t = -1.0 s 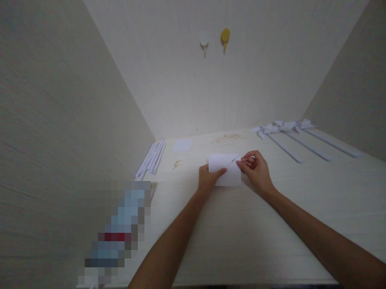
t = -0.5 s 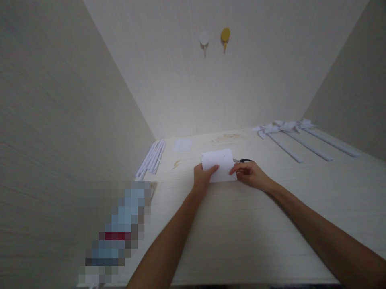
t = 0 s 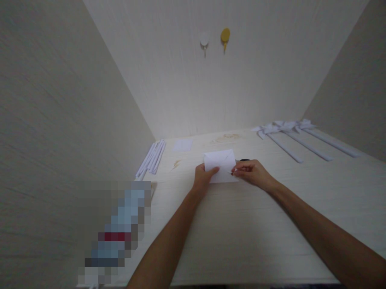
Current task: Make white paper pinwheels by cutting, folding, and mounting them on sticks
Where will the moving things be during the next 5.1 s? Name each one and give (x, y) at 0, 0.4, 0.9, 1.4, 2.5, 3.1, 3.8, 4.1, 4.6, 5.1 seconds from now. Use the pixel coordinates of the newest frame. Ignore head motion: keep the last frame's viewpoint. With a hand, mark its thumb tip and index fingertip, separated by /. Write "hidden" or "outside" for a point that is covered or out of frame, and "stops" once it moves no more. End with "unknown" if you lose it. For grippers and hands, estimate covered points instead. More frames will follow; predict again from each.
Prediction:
white paper pinwheel head: (220, 165) (221, 166) (222, 166) (221, 167) (225, 170) (227, 171) (226, 170) (226, 168) (228, 170) (231, 181)
left hand: (219, 168)/(218, 166) (221, 168)/(220, 166) (222, 169)/(220, 167) (221, 168)/(219, 166) (223, 172)/(223, 170) (224, 172)/(223, 173) (224, 169)/(224, 169) (224, 169)/(224, 166) (225, 171)/(224, 166) (230, 183)/(228, 181)
right hand: (233, 174)/(233, 173) (231, 169)/(230, 172) (231, 169)/(234, 170) (234, 166)/(233, 168) (229, 169)/(231, 174) (229, 169)/(229, 173) (229, 168)/(234, 163) (229, 168)/(238, 155) (231, 170)/(237, 156) (232, 181)/(230, 162)

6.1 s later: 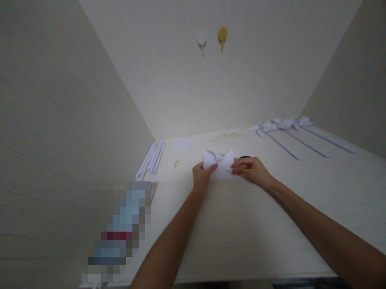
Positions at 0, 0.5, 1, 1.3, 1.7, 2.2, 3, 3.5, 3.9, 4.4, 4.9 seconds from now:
white paper pinwheel head: (220, 165) (224, 166) (225, 167) (225, 167) (225, 167) (225, 167) (225, 167) (230, 177) (231, 180) (219, 165) (221, 166)
left hand: (218, 165)/(215, 163) (223, 167)/(221, 166) (224, 168)/(222, 167) (225, 168)/(223, 167) (226, 169)/(223, 167) (226, 168)/(224, 168) (224, 167)/(221, 163) (227, 176)/(221, 160) (230, 183)/(227, 166) (217, 165)/(208, 155) (219, 165)/(210, 156)
right hand: (233, 170)/(232, 168) (229, 166)/(229, 168) (228, 166)/(230, 168) (227, 166)/(230, 168) (227, 166)/(230, 168) (227, 165)/(230, 168) (227, 167)/(237, 161) (232, 176)/(238, 161) (232, 181)/(235, 163) (238, 161)/(238, 159) (229, 169)/(229, 169)

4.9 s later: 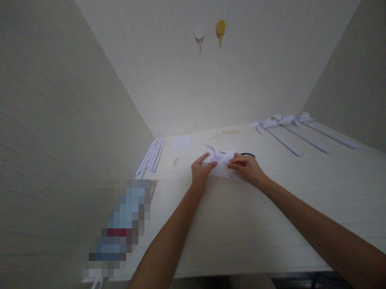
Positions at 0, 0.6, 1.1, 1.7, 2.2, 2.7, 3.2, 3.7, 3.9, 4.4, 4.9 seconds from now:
white paper pinwheel head: (220, 163) (222, 163) (223, 163) (223, 163) (225, 167) (228, 177) (226, 170) (216, 161) (217, 161) (221, 163) (223, 163)
left hand: (218, 162)/(209, 153) (222, 165)/(213, 154) (223, 166)/(215, 154) (223, 166)/(215, 154) (224, 166)/(216, 155) (228, 178)/(225, 164) (223, 171)/(218, 158) (212, 160)/(206, 152) (214, 161)/(205, 153) (221, 164)/(210, 153) (223, 165)/(213, 154)
right hand: (227, 166)/(227, 166) (224, 164)/(225, 167) (225, 163)/(225, 167) (225, 164)/(230, 161) (228, 167)/(238, 152) (229, 177)/(233, 157) (232, 160)/(237, 153) (227, 172)/(225, 167) (224, 171)/(224, 170) (224, 165)/(226, 166) (224, 164)/(228, 166)

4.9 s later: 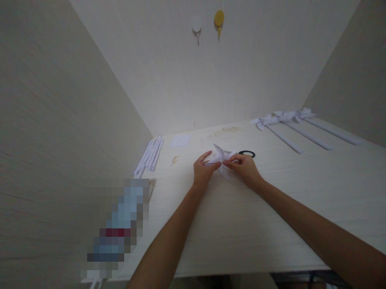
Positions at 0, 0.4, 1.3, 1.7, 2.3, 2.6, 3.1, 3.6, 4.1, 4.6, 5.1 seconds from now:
white paper pinwheel head: (222, 161) (222, 162) (223, 163) (225, 169) (224, 165) stops
left hand: (222, 164)/(212, 152) (223, 164)/(213, 151) (223, 165)/(214, 154) (224, 171)/(215, 154) (223, 166)/(211, 152) (224, 167)/(211, 153) (224, 167)/(212, 153) (223, 166)/(212, 153) (222, 167)/(213, 154) (223, 169)/(214, 156) (220, 170)/(214, 157)
right hand: (223, 162)/(228, 165) (223, 162)/(228, 165) (225, 163)/(234, 152) (227, 170)/(230, 153) (226, 167)/(232, 152) (226, 166)/(232, 152) (225, 166)/(232, 152) (227, 164)/(230, 154) (232, 154)/(230, 159) (229, 158)/(231, 162) (239, 153)/(235, 161)

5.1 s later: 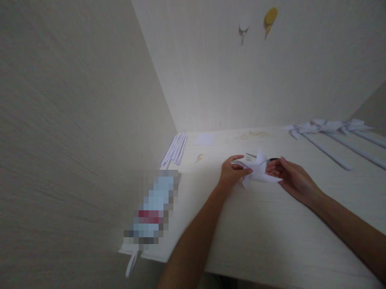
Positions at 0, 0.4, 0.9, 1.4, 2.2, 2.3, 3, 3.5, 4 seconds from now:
white paper pinwheel head: (256, 170) (257, 177) (253, 203) (254, 201) (249, 190) (250, 179) (248, 161) (249, 162) (254, 165)
wooden toothpick: hidden hidden hidden (199, 157) (222, 150) (232, 151) (271, 163) (260, 168) (260, 170)
left hand: (255, 172)/(245, 158) (255, 181)/(253, 167) (251, 198)/(259, 184) (250, 196)/(259, 181) (247, 185)/(251, 170) (246, 177)/(248, 164) (245, 163)/(238, 156) (249, 165)/(240, 158) (254, 167)/(245, 160)
right hand: (279, 158)/(271, 166) (261, 162)/(262, 164) (204, 158)/(203, 157) (203, 157)/(204, 159) (226, 151)/(221, 149) (236, 153)/(232, 152) (281, 161)/(278, 158) (268, 173)/(264, 170) (265, 172)/(264, 174)

